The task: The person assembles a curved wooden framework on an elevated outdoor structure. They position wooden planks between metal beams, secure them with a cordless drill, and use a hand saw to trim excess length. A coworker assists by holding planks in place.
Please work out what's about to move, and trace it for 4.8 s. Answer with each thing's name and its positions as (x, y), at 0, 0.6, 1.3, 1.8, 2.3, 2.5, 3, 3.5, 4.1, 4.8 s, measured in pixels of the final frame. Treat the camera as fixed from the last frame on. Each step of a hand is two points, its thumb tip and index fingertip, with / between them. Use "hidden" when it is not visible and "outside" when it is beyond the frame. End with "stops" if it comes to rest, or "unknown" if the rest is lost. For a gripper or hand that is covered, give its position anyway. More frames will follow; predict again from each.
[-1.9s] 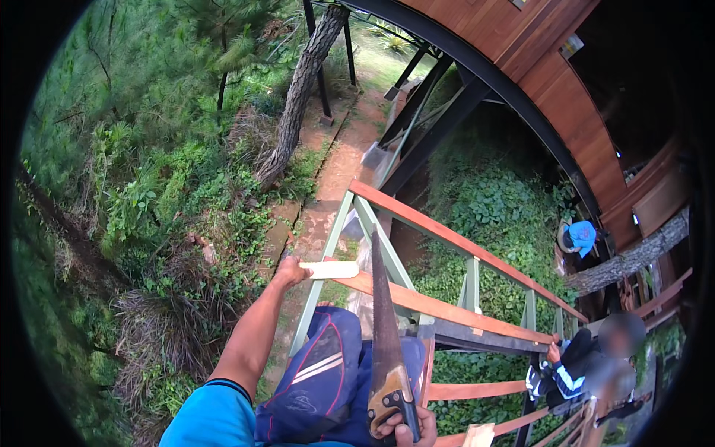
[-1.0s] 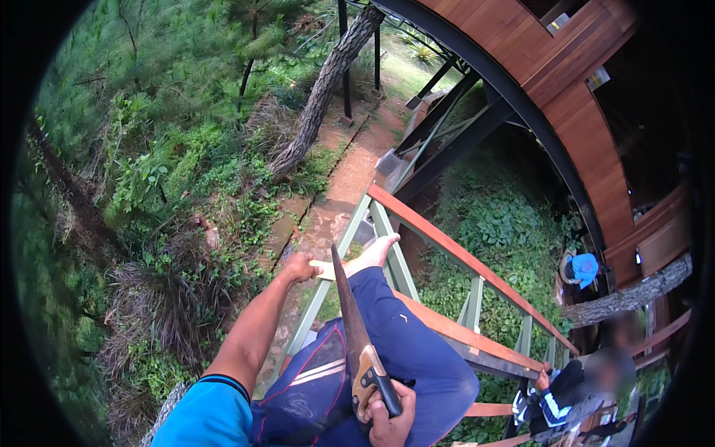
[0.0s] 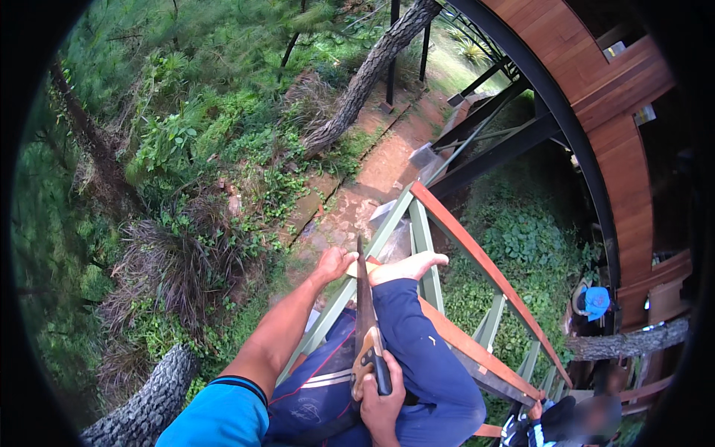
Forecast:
hand saw: (368, 330) (365, 319) (358, 260) (357, 268) (358, 255) (361, 322) (402, 335) outside outside outside
left hand: (357, 256)/(345, 264) (354, 249)/(349, 257) (348, 246)/(344, 257) (347, 246)/(342, 256) (345, 243)/(337, 253) (343, 247)/(337, 257) (340, 253)/(334, 262) (329, 290)/(329, 284) (357, 314)/(350, 304) (275, 305)/(275, 295)
right hand: (368, 371)/(383, 349) (375, 374)/(390, 349) (361, 290)/(373, 271) (358, 300)/(370, 280) (347, 290)/(356, 272) (361, 374)/(372, 355) (401, 409)/(414, 390) outside outside outside

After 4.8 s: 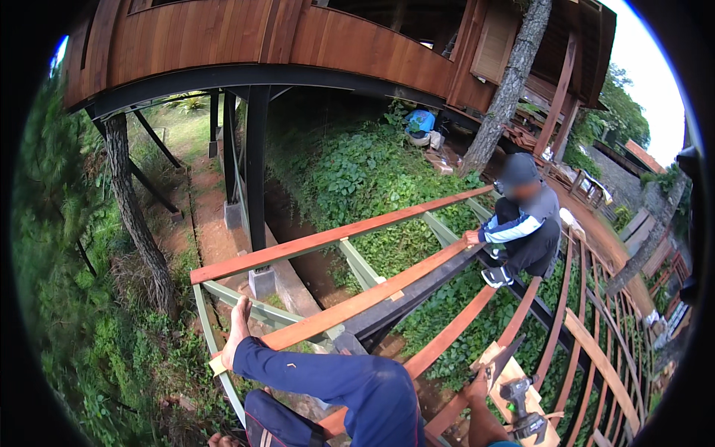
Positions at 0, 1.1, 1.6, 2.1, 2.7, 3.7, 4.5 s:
short pale wood strip: (219, 364) (219, 359) (191, 424) (330, 420) (290, 413) (477, 396) hidden
small pale wood shim: hidden hidden hidden hidden hidden (339, 437) (321, 436)
left hand: (226, 438)/(220, 433) (215, 363)/(214, 368) (188, 431)/(191, 425) (321, 420)/(317, 424) (282, 419)/(278, 421) (335, 429)/(334, 427) (322, 422)/(318, 424)
right hand: (465, 386)/(485, 364) (234, 322)/(257, 306) (404, 418)/(395, 399) unknown

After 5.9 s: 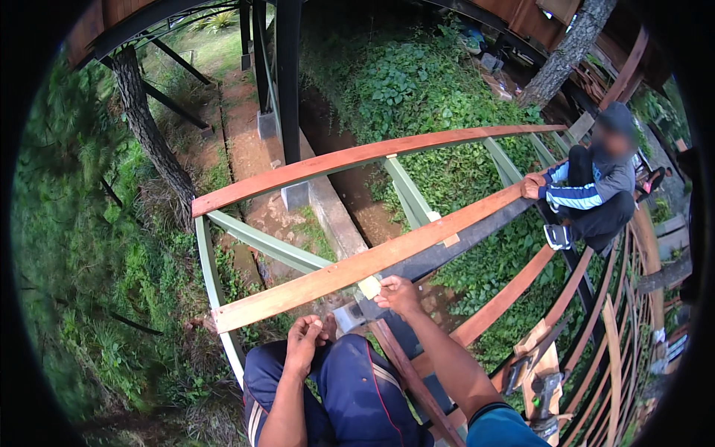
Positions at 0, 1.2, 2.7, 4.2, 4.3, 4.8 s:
left hand: (318, 322)/(318, 320) (298, 298)/(302, 291) (285, 292)/(292, 286) (275, 314)/(279, 308) (276, 315)/(281, 309) (274, 316)/(282, 313)
right hand: (377, 290)/(379, 285) (374, 297)/(378, 280) (368, 293)/(370, 281) (520, 437)/(515, 431) (521, 437)/(515, 430) (525, 425)/(521, 421)

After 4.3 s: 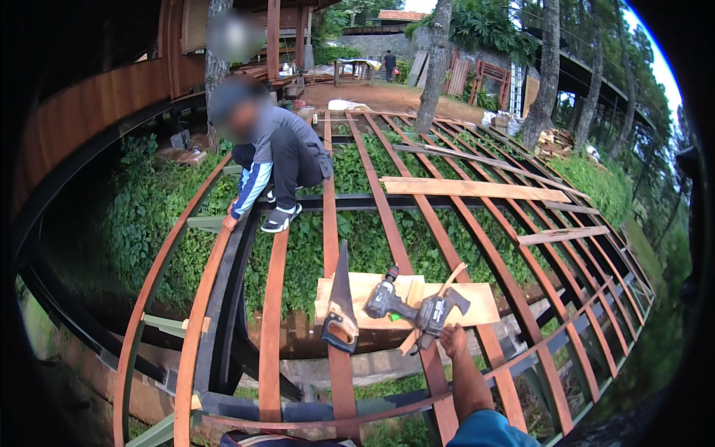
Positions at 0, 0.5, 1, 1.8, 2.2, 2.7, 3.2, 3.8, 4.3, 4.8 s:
metal hatchet: (449, 307) (449, 309) (457, 310) (373, 313) (229, 381) (227, 386) (221, 387) (228, 381) (224, 381) (217, 377)
left hand: outside outside outside outside outside (191, 446)/outside (193, 446)/outside (194, 446)/outside (194, 446)/outside (188, 444)/outside
right hand: (455, 324)/(443, 327) (442, 318)/(435, 320) (452, 315)/(448, 327) (372, 342)/(372, 325) (258, 394)/(250, 378) (250, 381)/(243, 372) (243, 384)/(237, 374) (243, 377)/(239, 368) (242, 373)/(237, 364) (234, 371)/(229, 363)

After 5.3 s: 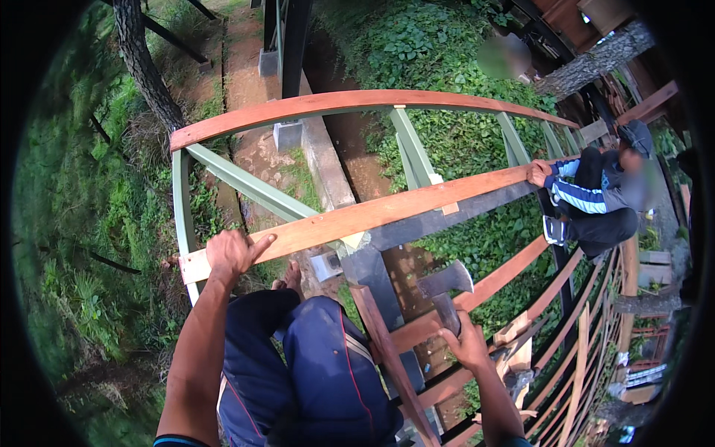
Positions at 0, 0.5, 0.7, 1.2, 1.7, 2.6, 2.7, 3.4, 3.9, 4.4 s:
metal hatchet: (446, 302) (480, 389) (508, 409) (485, 436) (495, 433) hidden hidden hidden hidden hidden
cordless drill: (517, 387) (517, 387) (517, 387) (517, 387) (517, 387) (517, 387) (517, 387) (532, 332) (420, 232) (405, 226)
left hand: (273, 239)/(245, 252) (253, 234)/(229, 230) (244, 235)/(224, 205) (235, 266)/(222, 217) (228, 264)/(220, 213) (292, 304)/(268, 271) (286, 301)/(264, 270) (293, 225)/(272, 229) (294, 217)/(281, 242) (296, 217)/(283, 241)
right hand: (440, 331)/(451, 313) (460, 411)/(475, 403) (491, 419)/(493, 420) (496, 429)/(491, 431) (506, 434)/(512, 436) (506, 386)/(518, 379) (509, 385)/(521, 379) (526, 334)/(537, 321) (412, 244)/(411, 230) (399, 239)/(395, 221)

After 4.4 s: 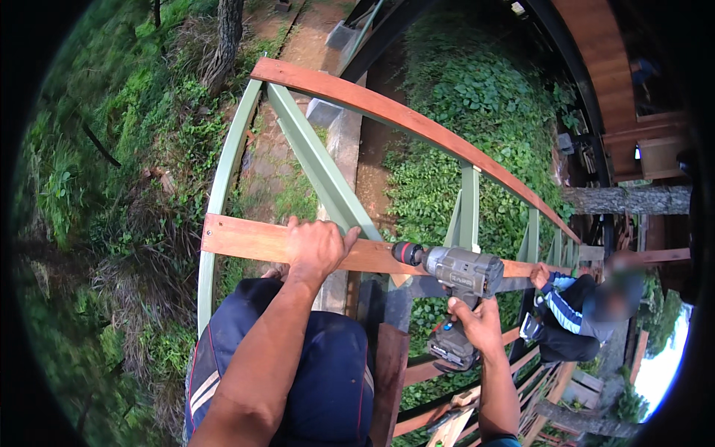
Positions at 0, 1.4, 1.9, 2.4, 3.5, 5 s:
cordless drill: (460, 293) (466, 267) (469, 257) (459, 273) outside outside
long dark reddish batten: (388, 391) (388, 391) (388, 391) (388, 391) (373, 392) (382, 433)
left hand: (357, 230)/(327, 244) (361, 237)/(331, 247) (359, 244)/(327, 256) (354, 237)/(328, 237) (256, 424)/(270, 417) (265, 426)/(277, 418)
right hand: (451, 301)/(453, 284) (476, 287)/(467, 262) (473, 275)/(472, 258) (463, 287)/(446, 256) (366, 444)/(381, 437) outside

